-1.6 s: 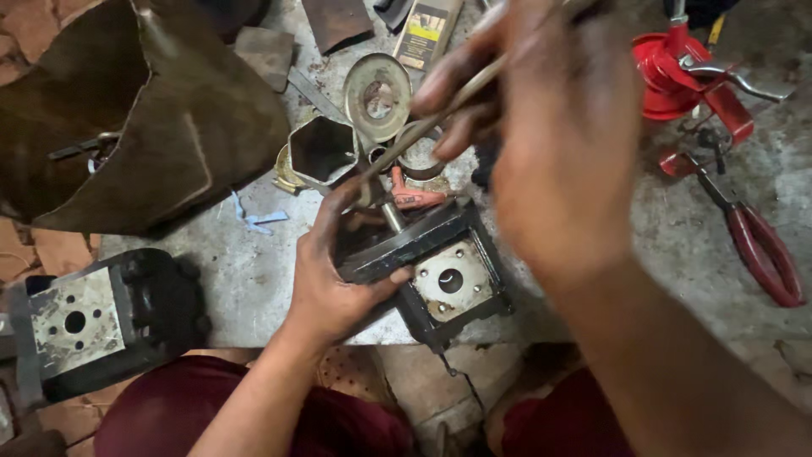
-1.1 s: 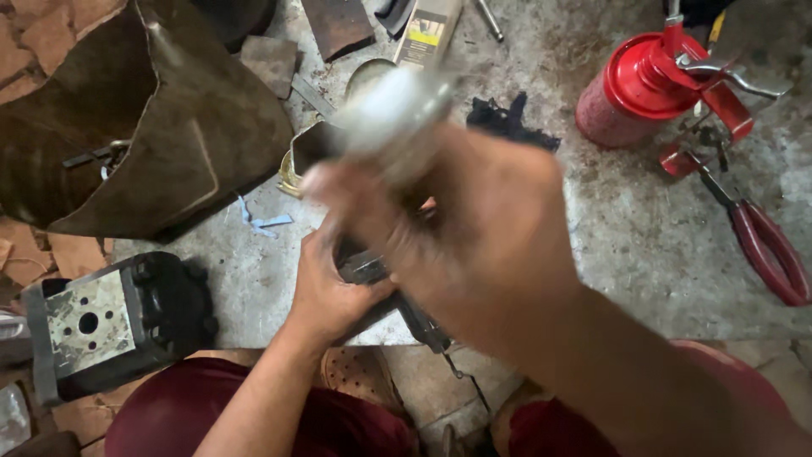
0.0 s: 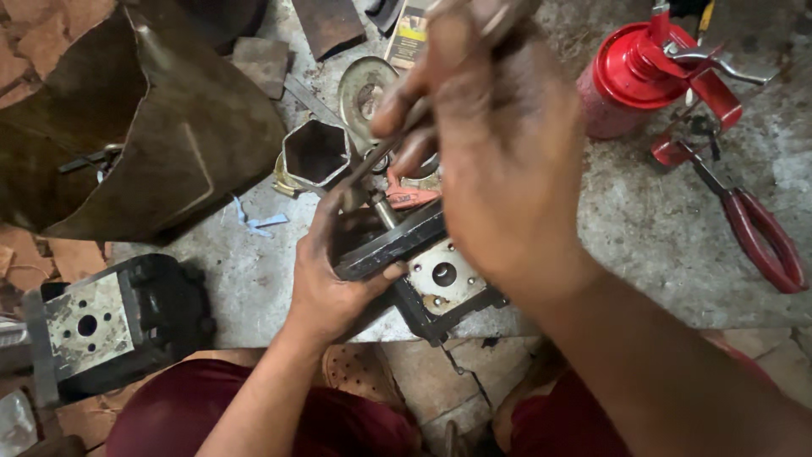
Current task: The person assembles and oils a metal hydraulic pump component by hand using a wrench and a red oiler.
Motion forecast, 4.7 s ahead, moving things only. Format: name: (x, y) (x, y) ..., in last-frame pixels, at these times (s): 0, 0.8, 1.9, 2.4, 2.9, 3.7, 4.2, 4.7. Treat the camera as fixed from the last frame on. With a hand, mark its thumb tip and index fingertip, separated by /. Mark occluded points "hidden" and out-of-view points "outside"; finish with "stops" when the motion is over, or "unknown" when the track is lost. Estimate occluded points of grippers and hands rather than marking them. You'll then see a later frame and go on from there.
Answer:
silver offset ring wrench: (425, 108) (374, 113) (473, 106) (418, 111) (466, 93) (461, 96) (466, 100) (481, 116)
left hand: (407, 267)/(361, 176) (409, 273)/(372, 195) (416, 269)/(369, 179) (412, 272)/(373, 189) (414, 271)/(367, 181) (418, 270)/(370, 178) (419, 272)/(368, 176) (419, 271)/(373, 188)
right hand: (459, 58)/(425, 79) (390, 121)/(395, 111) (516, 48)/(487, 81) (421, 49)/(417, 89) (530, 21)/(491, 58) (529, 1)/(494, 43) (540, 18)/(498, 57) (526, 53)/(492, 87)

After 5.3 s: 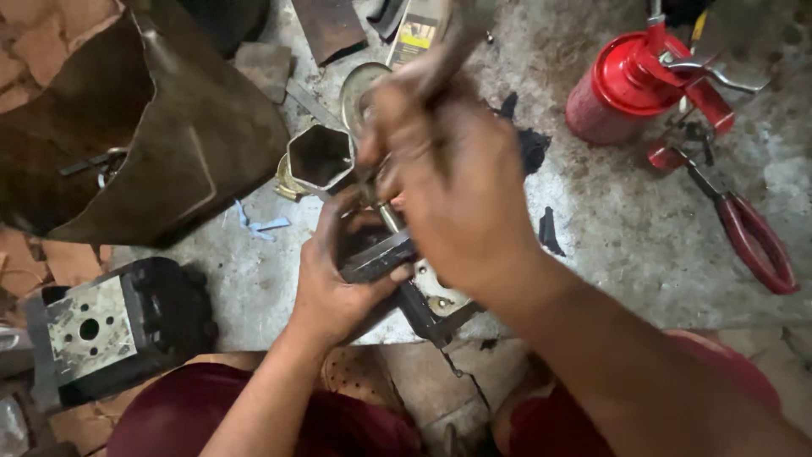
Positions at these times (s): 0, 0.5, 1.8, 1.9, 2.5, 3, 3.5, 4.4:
black hydraulic pump with steel shaft: (416, 282) (428, 272) (437, 262) (435, 260) (439, 261) (404, 297) (436, 261) (476, 254)
silver offset ring wrench: (412, 95) (448, 93) (476, 82) (470, 87) (474, 104) (379, 90) (480, 91) (240, 202)
left hand: (412, 271)/(369, 187) (415, 270)/(374, 190) (419, 263)/(369, 174) (415, 265)/(369, 185) (421, 265)/(367, 191) (410, 264)/(359, 175) (419, 264)/(376, 181) (323, 217)/(360, 182)
right hand: (389, 87)/(389, 95) (443, 66)/(418, 112) (546, 6)/(504, 40) (524, 17)/(484, 52) (511, 45)/(474, 83) (336, 121)/(350, 94) (538, 15)/(489, 57) (266, 209)/(296, 178)

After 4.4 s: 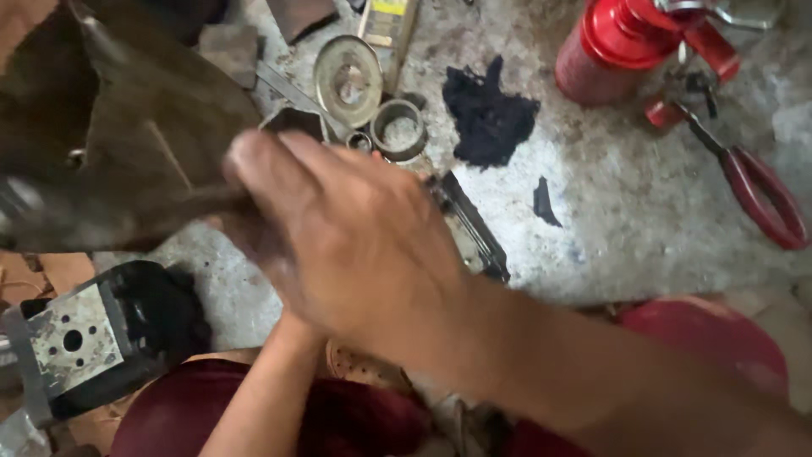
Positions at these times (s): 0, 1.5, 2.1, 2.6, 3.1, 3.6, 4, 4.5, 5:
black hydraulic pump with steel shaft: (463, 241) (434, 255) stops
silver offset ring wrench: (197, 203) (467, 77) (440, 74) (462, 84) (279, 129) (467, 81) (475, 84) (286, 123) (427, 73)
left hand: (300, 214)/(344, 176) (413, 262)/(365, 182) (411, 259)/(366, 180) (417, 259)/(366, 182) (399, 252)/(376, 196) (413, 255)/(363, 179) (416, 257)/(365, 184) (402, 251)/(362, 166) (415, 258)/(366, 180)
right hand: (221, 208)/(258, 176) (502, 14)/(463, 54) outside/(438, 38) (494, 23)/(458, 60) (258, 164)/(295, 140) (499, 24)/(466, 57) (503, 19)/(477, 56) (262, 142)/(296, 118) (438, 4)/(419, 45)

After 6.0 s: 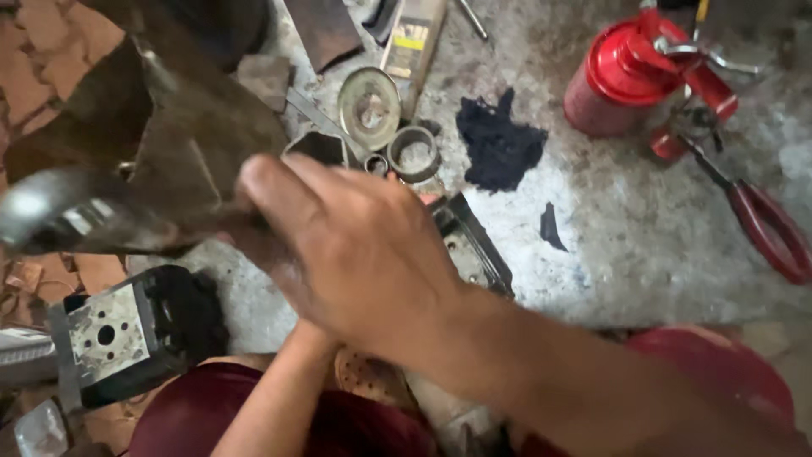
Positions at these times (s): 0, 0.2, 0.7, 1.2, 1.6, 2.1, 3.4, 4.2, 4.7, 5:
black hydraulic pump with steel shaft: (464, 251) (410, 308) (423, 261) (426, 262) (425, 262) (424, 261) (424, 259) (423, 253) stops
silver offset ring wrench: (209, 222) (336, 99) (445, 96) (455, 107) (273, 150) (432, 94) (399, 96) (277, 158) (434, 39) (419, 68)
left hand: (317, 238)/(322, 205) (401, 265)/(362, 190) (403, 267)/(360, 194) (407, 273)/(359, 191) (402, 268)/(371, 198) (408, 266)/(361, 191) (408, 263)/(360, 186) (406, 256)/(364, 169) (405, 252)/(362, 173) (401, 254)/(357, 172)
right hand: (221, 201)/(256, 171) (287, 123)/(316, 135) (474, 41)/(442, 75) (480, 59)/(457, 85) (306, 145)/(312, 138) (464, 19)/(436, 59) (417, 16)/(398, 62) (309, 190)/(321, 173) outside (507, 23)/outside

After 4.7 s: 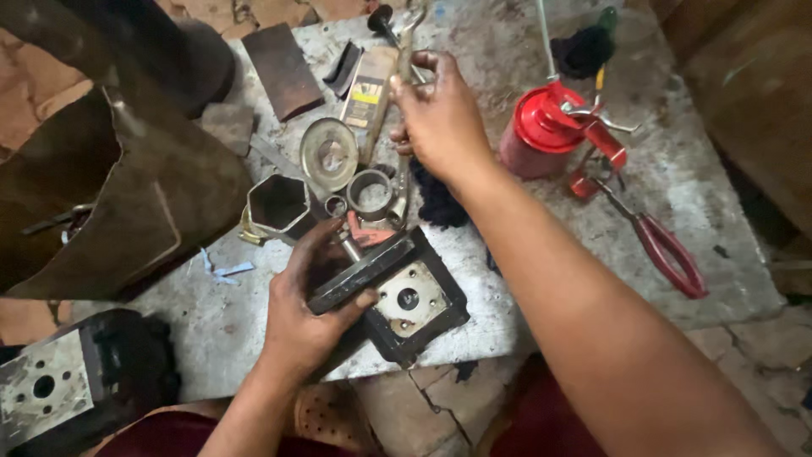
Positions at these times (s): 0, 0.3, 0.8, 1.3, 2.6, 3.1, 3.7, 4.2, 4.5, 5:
silver offset ring wrench: (405, 112) (393, 139) stops
red oil can body: (542, 133) (542, 133) (539, 160) (519, 204) (595, 285) (549, 261) (551, 248) (548, 250) (561, 248) (575, 257)
red oiler pump head with long spout: (565, 104) (563, 110) (562, 120) (558, 161) (624, 260) (593, 246) (621, 256) (609, 246) (634, 255) (636, 262)
left hand: (376, 295)/(337, 222) (372, 298)/(333, 221) (373, 296)/(326, 215) (499, 289)/(466, 210) (615, 338)/(578, 220) (575, 254)/(520, 201) (571, 248)/(509, 199) (586, 261)/(510, 206) (591, 258)/(515, 203) (598, 268)/(550, 209)
right hand: (395, 78)/(411, 65) (467, 108)/(496, 62) (536, 143)/(575, 79) (524, 181)/(565, 111) (627, 294)/(610, 217) (553, 240)/(566, 213) (560, 239)/(575, 230) (657, 211)/(592, 220) (694, 192)/(604, 194) (696, 120)/(628, 153)

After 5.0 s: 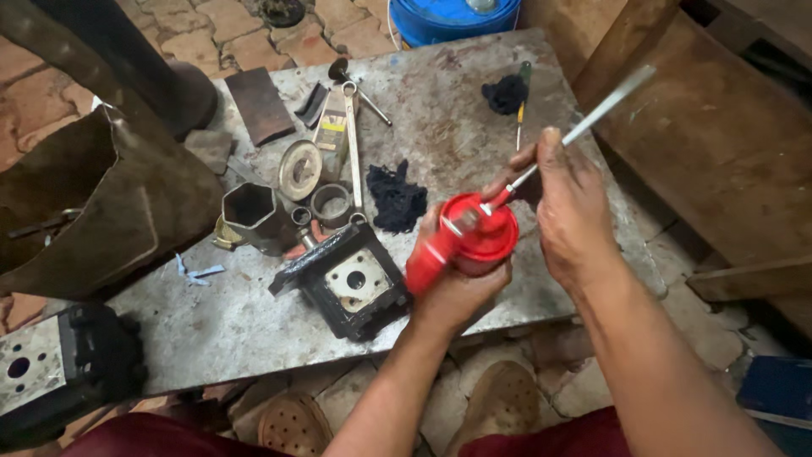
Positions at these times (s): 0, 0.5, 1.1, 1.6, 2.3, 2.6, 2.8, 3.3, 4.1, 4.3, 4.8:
black hydraulic pump with steel shaft: (345, 277) (345, 277) (345, 277) (345, 277) (345, 277) (345, 277) (345, 277) (347, 289) (347, 238) (366, 193) (406, 174)
red oil can body: (480, 237) (449, 223) (468, 227) (462, 226) (459, 241) stops
red oiler pump head with long spout: (486, 211) (477, 197) (511, 180) (541, 177) (542, 192) (532, 194) stops
left hand: (509, 257)/(469, 208) (488, 235)/(438, 190) (501, 254)/(427, 188) (496, 257)/(416, 194) (399, 366)/(350, 290) (347, 351)/(247, 246) (348, 353)/(240, 243) (280, 282)/(282, 242) (300, 132)/(311, 145) (377, 53)/(369, 81) (495, 60)/(442, 74)
right hand: (554, 136)/(519, 163) (475, 251)/(449, 221) (535, 188)/(525, 173) (581, 165)/(573, 154) (573, 178)/(567, 180) (569, 184)/(564, 189) (581, 184)/(572, 195) (337, 357)/(415, 272) (328, 284)/(404, 230) (358, 231)/(406, 195) (410, 191)/(415, 189)

